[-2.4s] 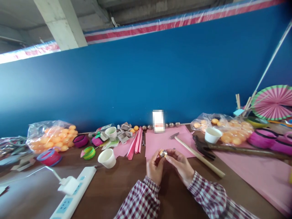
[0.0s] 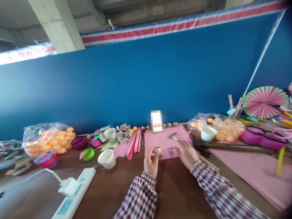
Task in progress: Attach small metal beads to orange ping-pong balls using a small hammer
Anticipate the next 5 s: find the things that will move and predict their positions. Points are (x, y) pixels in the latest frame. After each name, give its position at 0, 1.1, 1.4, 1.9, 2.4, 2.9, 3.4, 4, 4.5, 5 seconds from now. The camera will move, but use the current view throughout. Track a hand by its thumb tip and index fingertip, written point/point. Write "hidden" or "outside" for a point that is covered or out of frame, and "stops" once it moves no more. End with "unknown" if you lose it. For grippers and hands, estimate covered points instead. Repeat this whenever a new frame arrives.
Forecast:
orange ping-pong ball with metal studs: (158, 151) (150, 149) (149, 150) (149, 149) (148, 149) (148, 149) (149, 148) (153, 149) (158, 152) (157, 152)
small hammer with light wooden handle: (193, 153) (179, 153) (179, 153) (180, 153) (179, 153) (180, 154) (185, 150) (192, 149) (195, 152) (195, 152)
left hand: (159, 153)/(156, 145) (152, 151)/(149, 145) (153, 151)/(149, 145) (152, 151)/(147, 144) (153, 151)/(147, 145) (152, 152)/(147, 146) (154, 150)/(147, 145) (157, 152)/(150, 147) (161, 155)/(157, 149) (161, 155)/(156, 147)
right hand: (177, 147)/(172, 140) (174, 152)/(167, 143) (173, 153)/(167, 144) (174, 153)/(168, 144) (173, 153)/(167, 144) (173, 153)/(168, 143) (178, 147)/(175, 140) (186, 144)/(181, 143) (176, 147)/(173, 148) (175, 147)/(175, 148)

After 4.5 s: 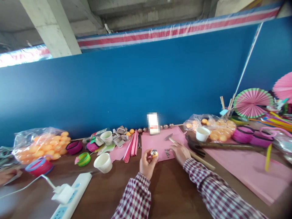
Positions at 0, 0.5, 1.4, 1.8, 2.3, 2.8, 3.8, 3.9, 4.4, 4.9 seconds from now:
right hand: (171, 149)/(169, 149) (171, 148)/(170, 149) (163, 156)/(163, 157) (163, 155)/(163, 158) stops

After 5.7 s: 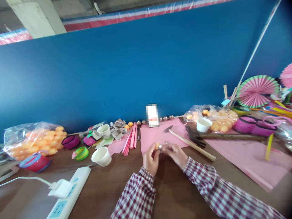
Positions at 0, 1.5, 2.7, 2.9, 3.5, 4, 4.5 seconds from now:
orange ping-pong ball with metal studs: (158, 147) (159, 148) (165, 147) stops
white paper cup: (101, 157) (101, 157) (102, 157) (105, 162) outside outside hidden
left hand: (159, 151)/(158, 142) (160, 152)/(159, 144) (109, 158)/(98, 159) (109, 166)/(100, 163) outside outside unknown
right hand: (162, 149)/(163, 152) (162, 149)/(165, 151) (168, 145)/(170, 138) stops

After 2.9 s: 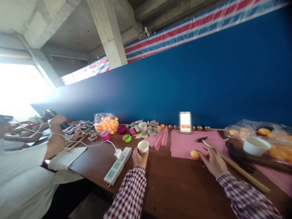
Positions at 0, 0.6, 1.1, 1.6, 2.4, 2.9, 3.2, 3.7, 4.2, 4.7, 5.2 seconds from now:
orange ping-pong ball with metal studs: (195, 155) (195, 155) (195, 155) (195, 155) (195, 155) (188, 149) (181, 147) (182, 147) (177, 147) stops
small hammer with light wooden handle: (229, 162) (229, 162) (229, 162) (229, 162) (229, 162) (229, 162) (229, 162) (227, 158) (218, 157) (214, 160) (214, 161)
white paper cup: (143, 148) (121, 186) (101, 200) hidden hidden hidden hidden hidden hidden hidden hidden
left hand: (146, 151)/(140, 147) (126, 192)/(116, 179) (101, 191)/(98, 178) unknown
right hand: (200, 152)/(203, 148) (200, 152)/(203, 147) (200, 153)/(202, 148) (200, 153)/(202, 148) (204, 152)/(200, 149) (202, 154)/(197, 151) (202, 152)/(198, 150) (220, 150)/(212, 147) (208, 151)/(204, 144) (200, 153)/(196, 145) (202, 152)/(200, 147)

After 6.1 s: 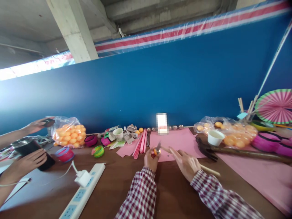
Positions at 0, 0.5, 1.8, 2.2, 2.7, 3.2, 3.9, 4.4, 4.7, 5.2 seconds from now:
orange ping-pong ball with metal studs: (156, 151) (156, 151) (157, 151) (157, 150) (157, 151) (157, 152) (161, 156) (161, 156) (162, 153) (162, 146)
small hammer with light wooden handle: (188, 161) (191, 158) (189, 160) (189, 158) (189, 159) (187, 159) (200, 157) stops
left hand: (160, 155)/(157, 147) (159, 156)/(156, 146) (160, 153)/(157, 147) (160, 152)/(157, 147) (161, 154)/(157, 147) (161, 154)/(156, 147) (164, 159)/(161, 152) (164, 159)/(160, 150) (160, 157)/(157, 151) (115, 181)/(110, 170)
right hand: (177, 155)/(172, 146) (178, 154)/(173, 143) (176, 155)/(171, 146) (176, 154)/(172, 145) (177, 154)/(172, 145) (177, 155)/(172, 146) (189, 149)/(185, 143) (172, 150)/(170, 142) (150, 150)/(150, 141) (135, 157)/(135, 151)

